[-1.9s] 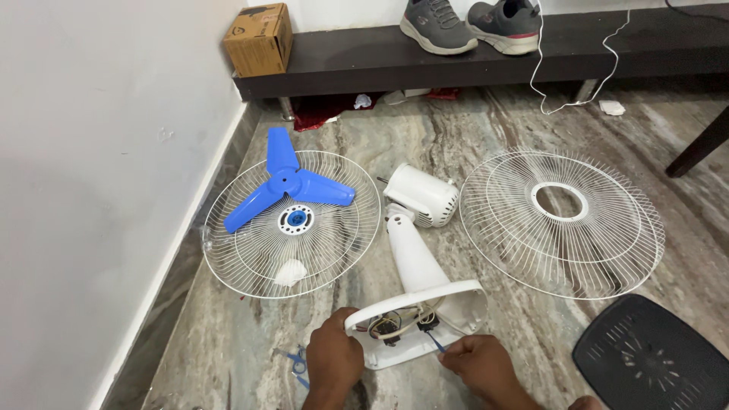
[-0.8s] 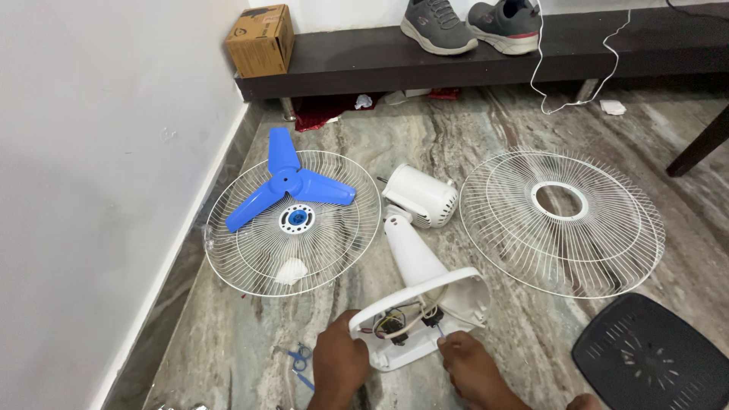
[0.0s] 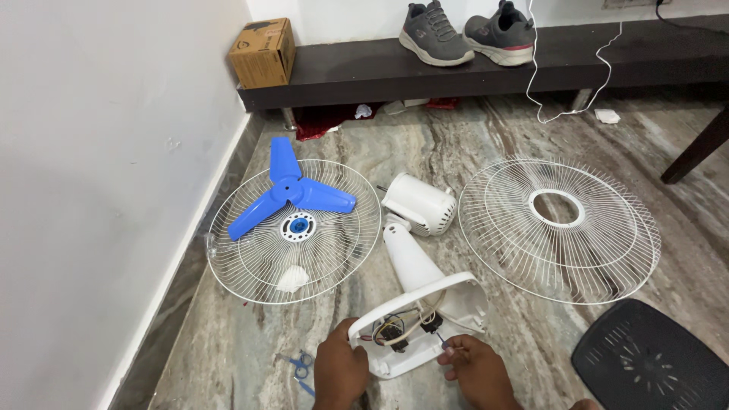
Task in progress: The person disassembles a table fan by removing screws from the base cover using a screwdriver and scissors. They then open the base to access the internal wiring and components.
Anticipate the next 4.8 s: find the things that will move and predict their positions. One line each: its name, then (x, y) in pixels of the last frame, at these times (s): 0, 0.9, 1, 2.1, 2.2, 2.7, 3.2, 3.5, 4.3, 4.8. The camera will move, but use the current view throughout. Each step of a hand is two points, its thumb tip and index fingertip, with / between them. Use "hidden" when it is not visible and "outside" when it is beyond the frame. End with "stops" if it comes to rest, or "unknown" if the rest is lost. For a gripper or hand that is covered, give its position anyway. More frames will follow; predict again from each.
small blue screwdriver: (443, 343) (441, 341) (442, 338) hidden hidden (455, 349) hidden hidden hidden (418, 354)
black fan switches with wires: (410, 328) (410, 328) (410, 328) (413, 331) (413, 331) (413, 330) (406, 340) (406, 340) (406, 340) (400, 340)
left hand: (356, 348)/(363, 323) (352, 350)/(365, 325) (351, 350)/(367, 325) (359, 350)/(367, 325) (364, 349)/(366, 323) (375, 345)/(359, 316) outside/(378, 399) outside/(394, 409) (402, 393)/(391, 371) (402, 380)/(398, 347)
right hand: (452, 352)/(447, 349) (448, 350)/(448, 348) (451, 350)/(450, 348) (447, 346)/(444, 341) (441, 350)/(442, 343) (450, 349)/(445, 348) (448, 351)/(461, 354) (434, 381)/(448, 378) (420, 395)/(410, 386) (430, 370)/(426, 360)

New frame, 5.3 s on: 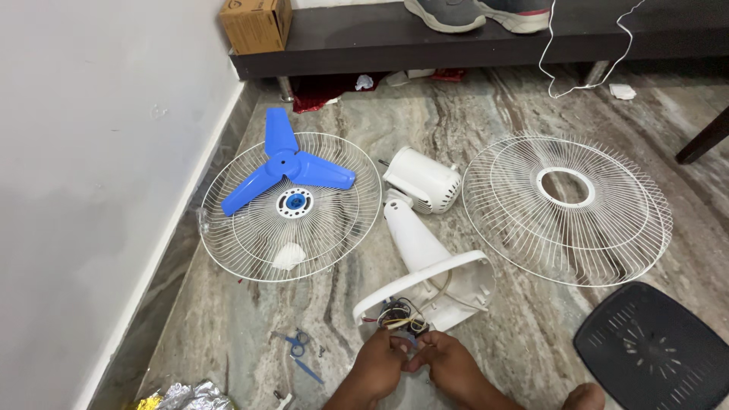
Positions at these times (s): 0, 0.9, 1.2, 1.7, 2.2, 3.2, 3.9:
left hand: (401, 351)/(407, 342) (401, 347)/(404, 333) (426, 391)/(413, 329) (434, 378)/(404, 338) (373, 358)/(340, 349) (373, 338)/(372, 311) (380, 344)/(381, 317)
right hand: (423, 349)/(412, 348) (417, 348)/(408, 352) (415, 345)/(405, 350) (421, 347)/(404, 355) (412, 356)/(405, 361) (428, 360)/(427, 349) (409, 336)/(404, 334)

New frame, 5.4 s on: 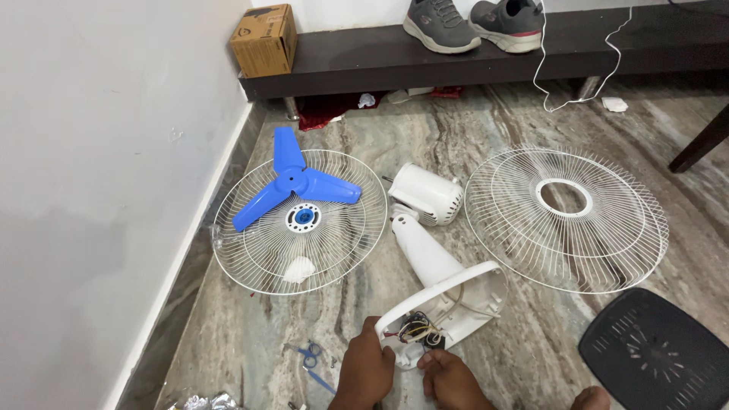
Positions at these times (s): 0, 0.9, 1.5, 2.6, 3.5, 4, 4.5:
right hand: (428, 367)/(421, 368) (433, 354)/(424, 365) (433, 356)/(426, 364) (429, 359)/(432, 358) (429, 350)/(431, 357) (428, 351)/(432, 348) (435, 347)/(430, 354)

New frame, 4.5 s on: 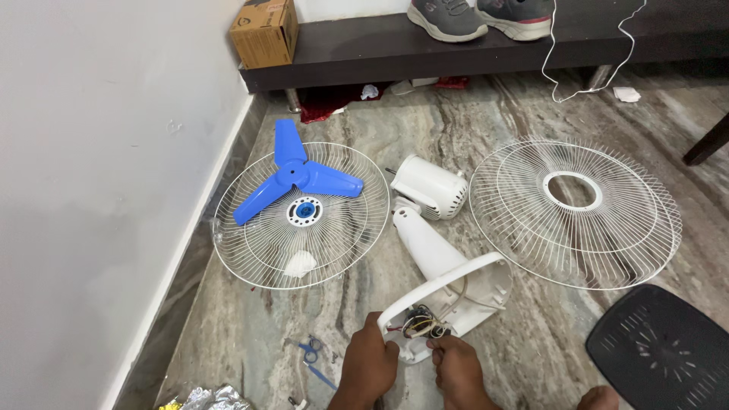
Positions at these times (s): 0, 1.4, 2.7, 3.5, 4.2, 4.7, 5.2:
white table fan body: (439, 259) (439, 258) (441, 259) (441, 258) (441, 258) (448, 265) (460, 269)
left hand: (390, 344)/(383, 318) (391, 343)/(383, 318) (392, 344)/(385, 318) (394, 344)/(389, 319) (395, 347)/(390, 321) (405, 349)/(387, 312) (410, 404)/(407, 398)
right hand: (437, 343)/(432, 349) (425, 338)/(424, 348) (430, 338)/(433, 341) (425, 346)/(436, 334) (432, 344)/(433, 336) (436, 403)/(439, 390) (497, 392)/(504, 371)

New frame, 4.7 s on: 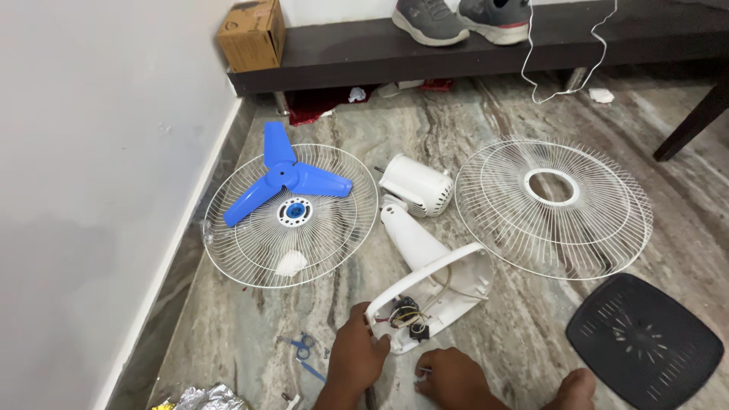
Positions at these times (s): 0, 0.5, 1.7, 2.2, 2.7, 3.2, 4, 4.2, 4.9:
white table fan body: (423, 251) (434, 254) (434, 254) (434, 254) (434, 254) (434, 254) (434, 254) (434, 254) (410, 263)
small blue screwdriver: hidden hidden hidden (466, 370) (467, 372) (468, 372) (461, 363) (460, 356) (403, 311)
black fan switches with wires: (409, 317) (409, 317) (376, 311) (380, 311) (376, 312) (381, 315) (394, 319) stops
left hand: (388, 338)/(371, 304) (395, 393)/(393, 389) (382, 310)/(361, 299) (373, 310)/(364, 309) (370, 310)/(359, 301) (386, 314)/(367, 294) (388, 349)/(371, 332) (354, 355)/(345, 349) (370, 330)/(376, 298)
right hand: (420, 390)/(423, 379) (476, 375)/(483, 356) (455, 387)/(457, 370) (458, 386)/(461, 373) (459, 390)/(462, 376) (460, 392)/(463, 376) (455, 378)/(456, 362) (453, 370)/(454, 354) (389, 317)/(406, 306)

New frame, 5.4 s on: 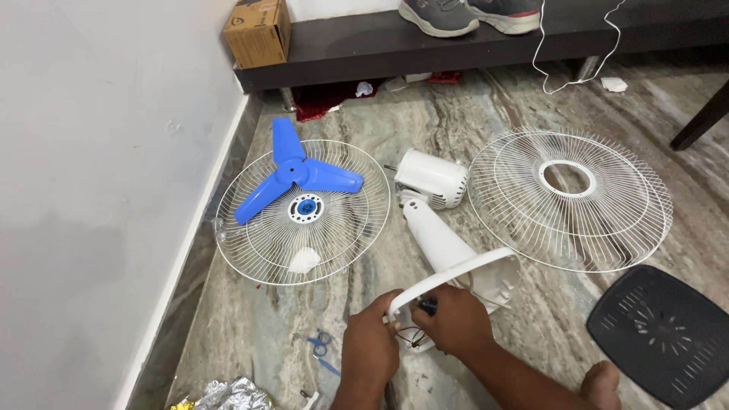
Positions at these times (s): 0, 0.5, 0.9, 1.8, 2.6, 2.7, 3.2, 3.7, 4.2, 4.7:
small blue screwdriver: (427, 305) (428, 306) (428, 305) hidden (444, 326) (442, 318) (457, 304) (455, 328) (448, 318) (444, 313)
black fan switches with wires: (420, 315) (422, 316) (424, 314) (434, 324) stops
left hand: (397, 325)/(403, 294) (394, 325)/(402, 295) (398, 324)/(404, 295) (404, 325)/(408, 293) (413, 326)/(385, 278) (416, 326)/(389, 276) (420, 315)/(394, 266) (404, 332)/(374, 282) (403, 331)/(377, 292) (402, 320)/(378, 286)
right hand: (415, 313)/(426, 303) (413, 314)/(423, 299) (415, 315)/(424, 302) (468, 311)/(465, 319) (464, 328)/(454, 327) (461, 329)/(454, 319) (457, 324)/(452, 325) (472, 324)/(464, 321) (464, 322)/(455, 314) (457, 321)/(441, 330)

